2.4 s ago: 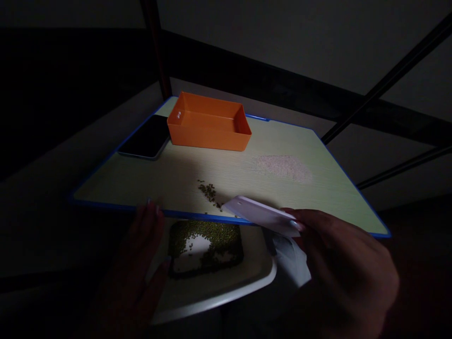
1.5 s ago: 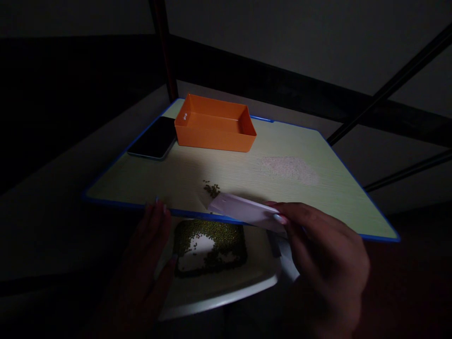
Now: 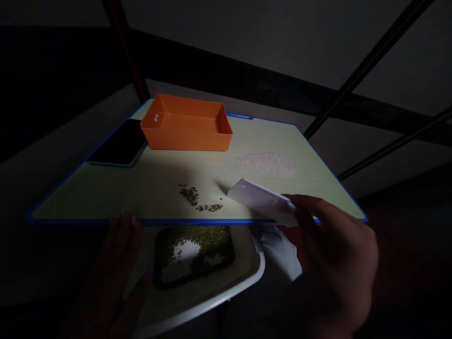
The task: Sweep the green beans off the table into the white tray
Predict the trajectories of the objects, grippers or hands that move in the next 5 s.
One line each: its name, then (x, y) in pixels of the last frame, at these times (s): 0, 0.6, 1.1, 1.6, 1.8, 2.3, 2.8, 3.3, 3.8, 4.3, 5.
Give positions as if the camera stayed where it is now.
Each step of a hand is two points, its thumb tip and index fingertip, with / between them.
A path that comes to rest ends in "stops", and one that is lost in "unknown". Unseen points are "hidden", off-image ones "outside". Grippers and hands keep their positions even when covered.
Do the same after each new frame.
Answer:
white plastic scraper: (263, 201) (255, 208) (264, 215) (259, 210) (260, 213) (266, 215) (264, 219) (262, 208) (261, 210) (257, 209) (254, 211)
right hand: (293, 209)/(283, 210) (287, 217)/(275, 216) (304, 223)/(291, 222) (294, 219)/(280, 214) (298, 222)/(283, 215) (309, 224)/(295, 222) (308, 228)/(293, 224) (299, 219)/(288, 215) (299, 221)/(286, 214) (294, 217)/(282, 217) (291, 217)/(277, 217)

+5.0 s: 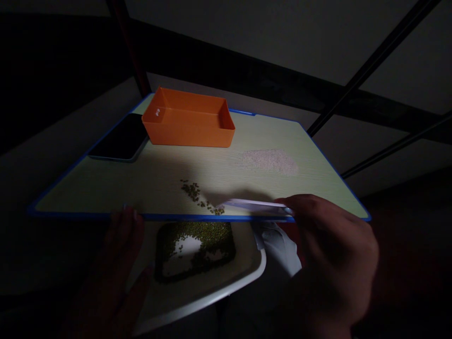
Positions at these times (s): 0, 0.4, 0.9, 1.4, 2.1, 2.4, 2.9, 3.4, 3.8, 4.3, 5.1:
white plastic scraper: (255, 207) (262, 212) (266, 208) (264, 214) (255, 204) (259, 196) (245, 200) (245, 199) (249, 204) (256, 211) (258, 211)
right hand: (293, 213)/(279, 213) (300, 216)/(285, 215) (307, 217)/(290, 209) (308, 223)/(291, 217) (292, 209)/(281, 211) (294, 203)/(284, 203) (279, 208)/(268, 207) (278, 205)/(265, 203) (287, 213)/(272, 211) (293, 219)/(278, 217) (295, 218)/(281, 214)

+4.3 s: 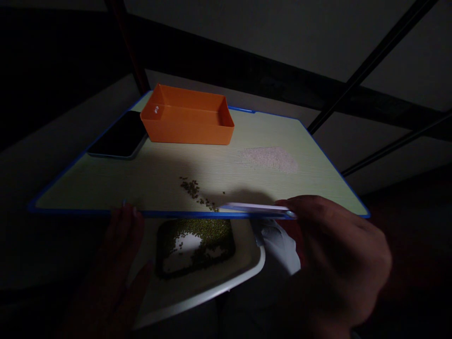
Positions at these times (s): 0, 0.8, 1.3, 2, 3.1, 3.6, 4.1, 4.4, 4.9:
white plastic scraper: (257, 209) (259, 209) (249, 206) (256, 213) (254, 206) (254, 204) (253, 211) (240, 212) (248, 212)
right hand: (294, 216)/(279, 214) (297, 215)/(282, 211) (287, 209)/(273, 211) (298, 223)/(286, 215) (292, 210)/(279, 211) (292, 212)/(278, 210) (289, 224)/(273, 216) (277, 226)/(263, 220) (295, 239)/(273, 228)

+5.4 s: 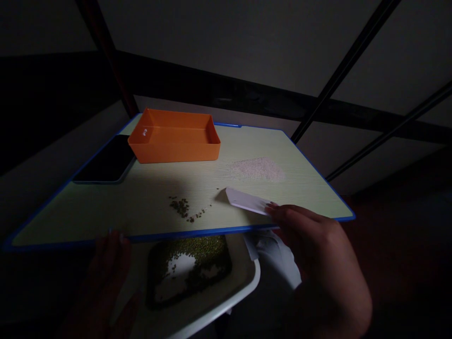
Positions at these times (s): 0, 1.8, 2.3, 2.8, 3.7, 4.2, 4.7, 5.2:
white plastic scraper: (250, 202) (228, 218) (238, 214) (241, 187) (241, 202) (243, 210) (249, 213) (252, 216)
right hand: (278, 223)/(261, 217) (253, 248)/(238, 230) (271, 237)/(249, 237) (265, 200)/(252, 196) (274, 203)/(256, 201) (277, 209)/(256, 208) (282, 213)/(261, 213) (287, 216)/(267, 215)

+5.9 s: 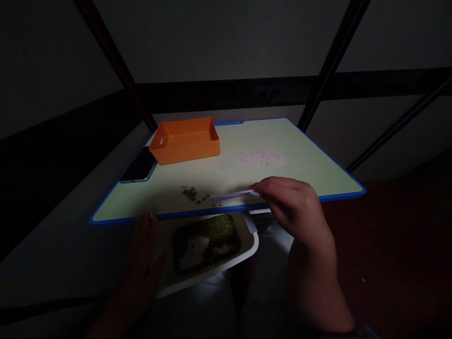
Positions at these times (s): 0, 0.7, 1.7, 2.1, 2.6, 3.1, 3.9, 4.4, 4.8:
white plastic scraper: (234, 196) (228, 200) (190, 200) (209, 184) (230, 181) (225, 185) (222, 170) (229, 165) (228, 164)
right hand: (262, 193)/(246, 195) (255, 201)/(247, 203) (207, 210)/(200, 208) (240, 191)/(226, 187) (258, 182)/(245, 178) (251, 192)/(241, 188) (246, 177)/(235, 174) (250, 171)/(241, 166) (248, 171)/(239, 167)

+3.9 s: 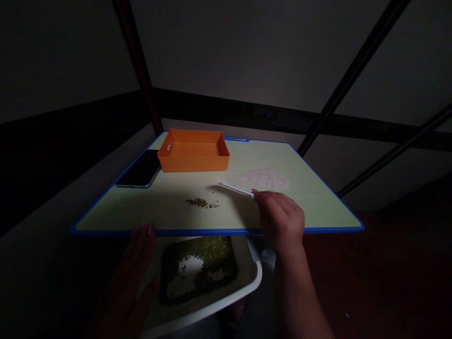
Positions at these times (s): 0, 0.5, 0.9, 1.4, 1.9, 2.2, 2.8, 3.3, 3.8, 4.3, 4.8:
white plastic scraper: (237, 189) (244, 185) (244, 184) (228, 197) (247, 205) (248, 208) (244, 208) (241, 206) (247, 211) (242, 207) (239, 209)
right hand: (262, 200)/(251, 195) (266, 194)/(256, 188) (264, 194)/(254, 188) (257, 201)/(243, 200) (272, 209)/(261, 210) (276, 211)/(264, 214) (274, 212)/(262, 211) (271, 212)/(258, 210) (277, 216)/(266, 216) (272, 212)/(260, 209) (269, 215)/(259, 213)

